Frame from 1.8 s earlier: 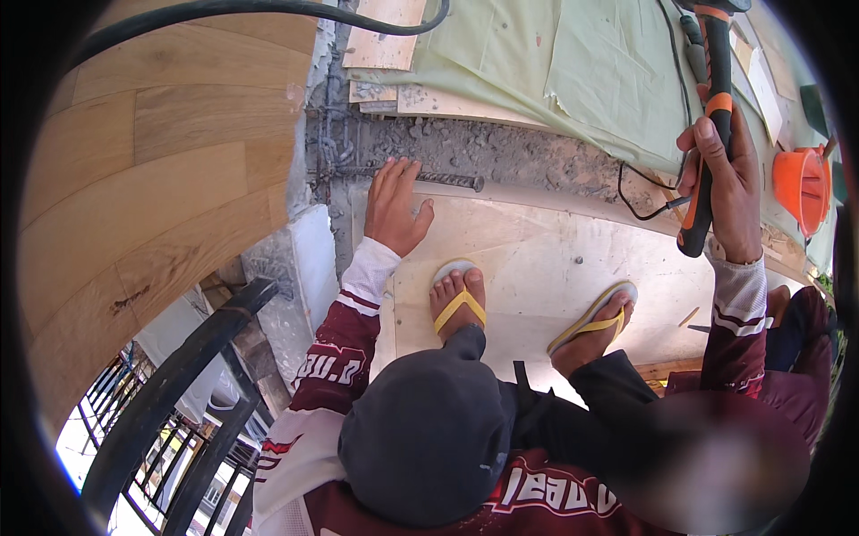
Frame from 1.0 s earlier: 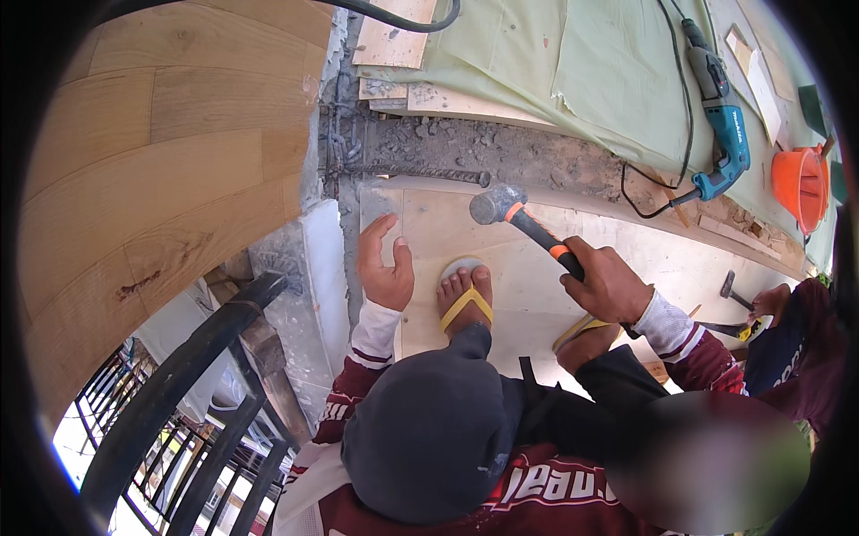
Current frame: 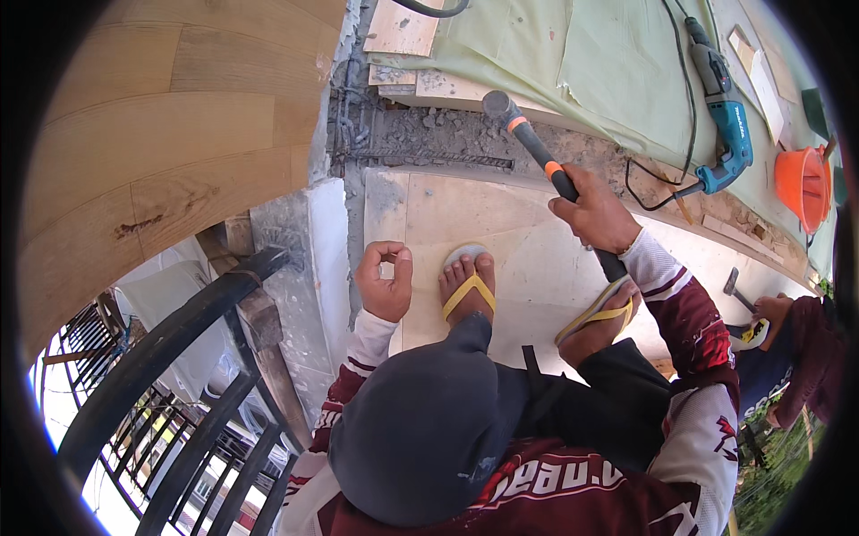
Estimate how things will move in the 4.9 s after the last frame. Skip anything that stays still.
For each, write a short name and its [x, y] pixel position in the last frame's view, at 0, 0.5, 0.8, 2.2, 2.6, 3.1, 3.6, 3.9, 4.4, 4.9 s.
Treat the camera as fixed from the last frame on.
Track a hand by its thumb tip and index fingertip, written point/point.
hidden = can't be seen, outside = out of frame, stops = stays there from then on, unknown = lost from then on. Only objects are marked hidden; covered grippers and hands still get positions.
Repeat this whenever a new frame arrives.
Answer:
sledgehammer with orange and black handle: [545, 161] [533, 161] [542, 154] [585, 163] [533, 157] [571, 166] [615, 230] [592, 262] [586, 272] [593, 264]
steel rebar chisel: [436, 157] [436, 157] [436, 157] [436, 157] [436, 157] [436, 157] [472, 132] [474, 132] [477, 132] [498, 138]
left hand: [402, 253]/[397, 250] [413, 255]/[409, 251] [415, 263]/[412, 261] [401, 281]/[400, 281] [414, 273]/[412, 272] [463, 187]/[460, 187] [477, 150]/[478, 145] [472, 153]/[471, 154] [475, 139]/[475, 137] [490, 157]/[494, 153]
right hand: [551, 206]/[556, 188] [563, 176]/[561, 164] [563, 177]/[570, 167] [604, 186]/[610, 183] [562, 168]/[557, 162] [604, 178]/[600, 174] [619, 261]/[626, 266] [591, 296]/[595, 298] [580, 302]/[584, 305] [586, 297]/[591, 298]

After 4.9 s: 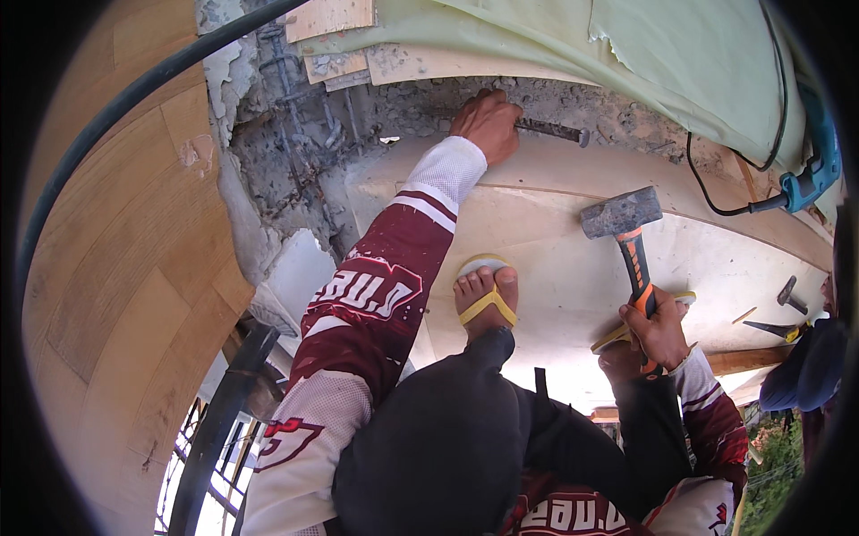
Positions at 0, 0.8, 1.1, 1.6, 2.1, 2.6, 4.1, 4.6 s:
sledgehammer with orange and black handle: [638, 268] [634, 264] [634, 266] [621, 265] [729, 267] [606, 233] [756, 295] [568, 248]
steel rebar chisel: [505, 121] [457, 150] [441, 149] [443, 143] [440, 139] [433, 132] [440, 134] [424, 133]
left hand: [507, 125]/[512, 116] [490, 161]/[465, 156] [475, 159]/[454, 146] [479, 152]/[453, 138] [477, 143]/[453, 135] [462, 140]/[444, 135] [457, 135]/[444, 135] [453, 133]/[439, 130]
right hand: [624, 311]/[630, 311] [621, 304]/[626, 306] [619, 305]/[622, 306] [598, 306]/[603, 309] [673, 261]/[668, 253] [562, 271]/[564, 272] [692, 323]/[687, 319] [535, 278]/[537, 281]

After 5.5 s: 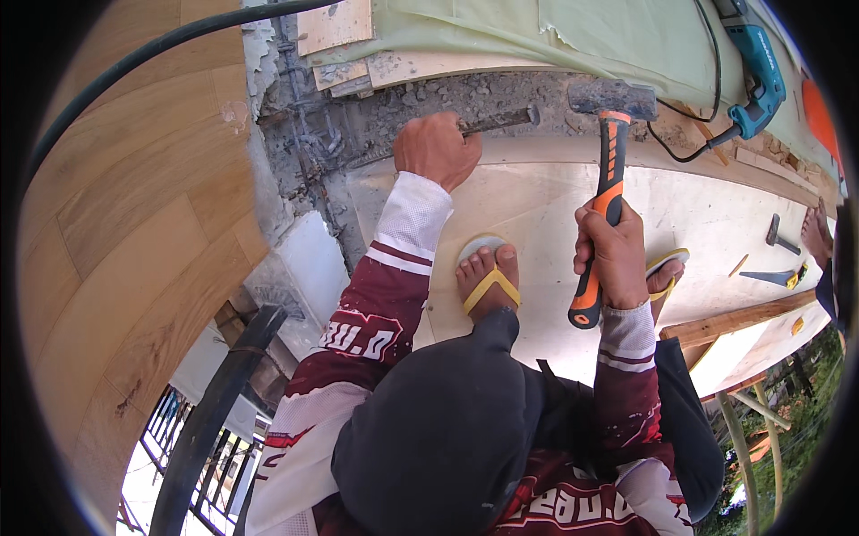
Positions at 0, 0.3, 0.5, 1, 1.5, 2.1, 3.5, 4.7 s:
sledgehammer with orange and black handle: [611, 174] [654, 173] [662, 180] [708, 204] [475, 250] [595, 225] [585, 251] [755, 271]
steel rebar chisel: [448, 133] [430, 145] [445, 155] [411, 161] [406, 195] [406, 178] [385, 167] [378, 137]
left hand: [466, 133]/[451, 136] [452, 144]/[436, 143] [466, 157]/[452, 158] [434, 157]/[421, 160] [431, 179]/[419, 185] [428, 172]/[420, 174] [409, 159]/[395, 168] [398, 124]/[389, 134]
right hand: [581, 211]/[584, 217] [617, 206]/[618, 210] [622, 206]/[622, 210] [649, 222]/[649, 222] [486, 298]/[493, 282] [548, 265]/[554, 267] [531, 268]/[538, 272] [697, 206]/[664, 237]

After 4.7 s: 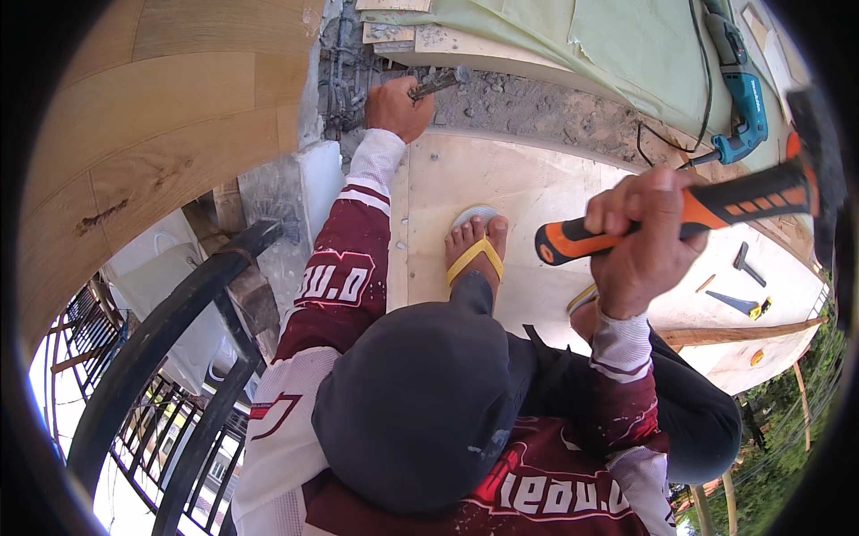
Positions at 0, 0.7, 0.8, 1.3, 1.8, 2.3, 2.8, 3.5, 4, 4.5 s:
sledgehammer with orange and black handle: [732, 201] [558, 150] [573, 158] [526, 159] [755, 232] [794, 265] [807, 297] [637, 190] [755, 266] [800, 314]
steel rebar chisel: [405, 98] [412, 102] [416, 114] [410, 102] [409, 101] [404, 104] [399, 106] [398, 105] [398, 110] [391, 105]
left hand: [426, 90]/[415, 98] [439, 91]/[427, 103] [443, 105]/[430, 112] [434, 93]/[423, 101] [429, 95]/[417, 103] [422, 98]/[410, 105] [416, 98]/[406, 106] [417, 89]/[405, 106] [418, 98]/[407, 110] [411, 95]/[396, 109]
right hand: [686, 153]/[662, 176] [549, 163]/[553, 178] [535, 195]/[544, 203] [509, 181]/[519, 195] [727, 160]/[708, 168] [831, 216]/[805, 234] [835, 266]/[825, 280] [550, 178]/[553, 189] [702, 173]/[686, 198] [811, 257]/[791, 279]

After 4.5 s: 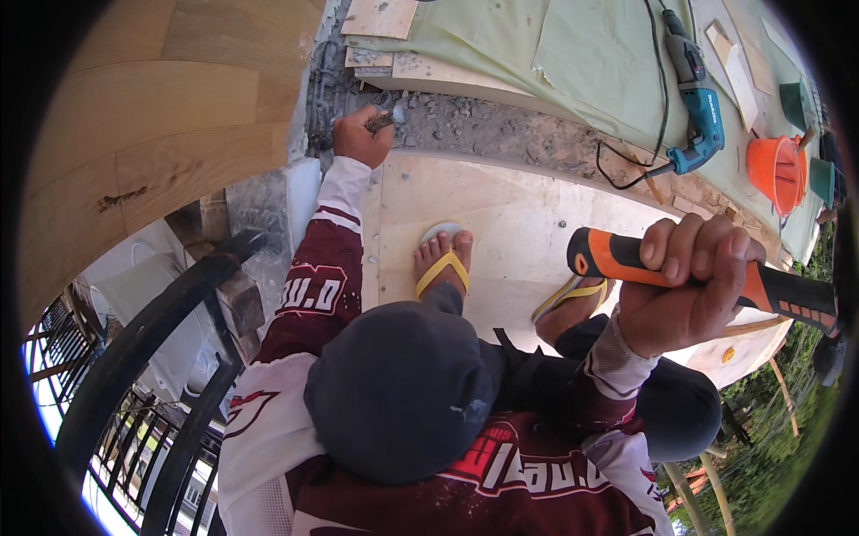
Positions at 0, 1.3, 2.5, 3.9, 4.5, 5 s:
sledgehammer with orange and black handle: [745, 284] [483, 186] [549, 176] [746, 280] [616, 170] [574, 183]
steel rebar chisel: [368, 127] [387, 132] [374, 135] [372, 124] [404, 150] [415, 159]
left hand: [386, 118]/[372, 131] [404, 115]/[392, 128] [394, 124]/[382, 135] [388, 114]/[374, 127] [433, 140]/[416, 150] [442, 153]/[423, 161]
right hand: [749, 234]/[732, 256] [457, 222]/[468, 226] [507, 232]/[517, 240] [766, 212]/[731, 230] [571, 185]/[572, 199] [534, 203]/[539, 213]

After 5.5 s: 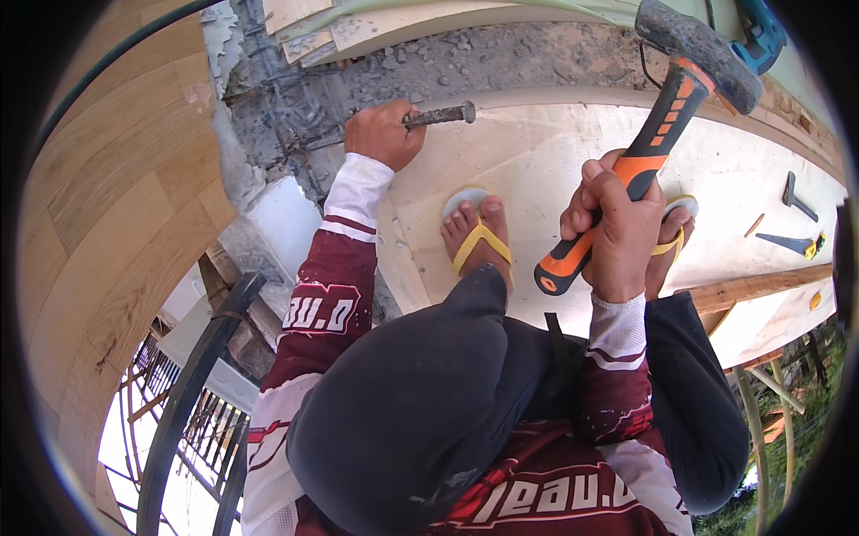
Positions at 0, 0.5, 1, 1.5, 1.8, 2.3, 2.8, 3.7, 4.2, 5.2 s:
sledgehammer with orange and black handle: [654, 141] [607, 162] [594, 138] [625, 126] [628, 116] [615, 116] [774, 156] [755, 129] [771, 164] [592, 109]
steel rebar chisel: [395, 125] [370, 113] [414, 124] [366, 97] [368, 78] [376, 84] [375, 76] [388, 94] [387, 86] [325, 140]
left hand: [415, 117]/[406, 116] [393, 102]/[381, 108] [445, 110]/[427, 122] [384, 84]/[376, 93] [395, 66]/[383, 78] [402, 72]/[394, 71] [399, 64]/[388, 58] [418, 85]/[408, 76] [416, 76]/[404, 76] [341, 102]/[337, 127]
right hand: [591, 161]/[595, 173] [540, 200]/[549, 207] [556, 184]/[562, 189] [579, 170]/[587, 177] [577, 157]/[586, 164] [569, 157]/[579, 162] [778, 132]/[741, 108] [711, 121]/[707, 138] [702, 111]/[696, 135] [551, 152]/[562, 158]

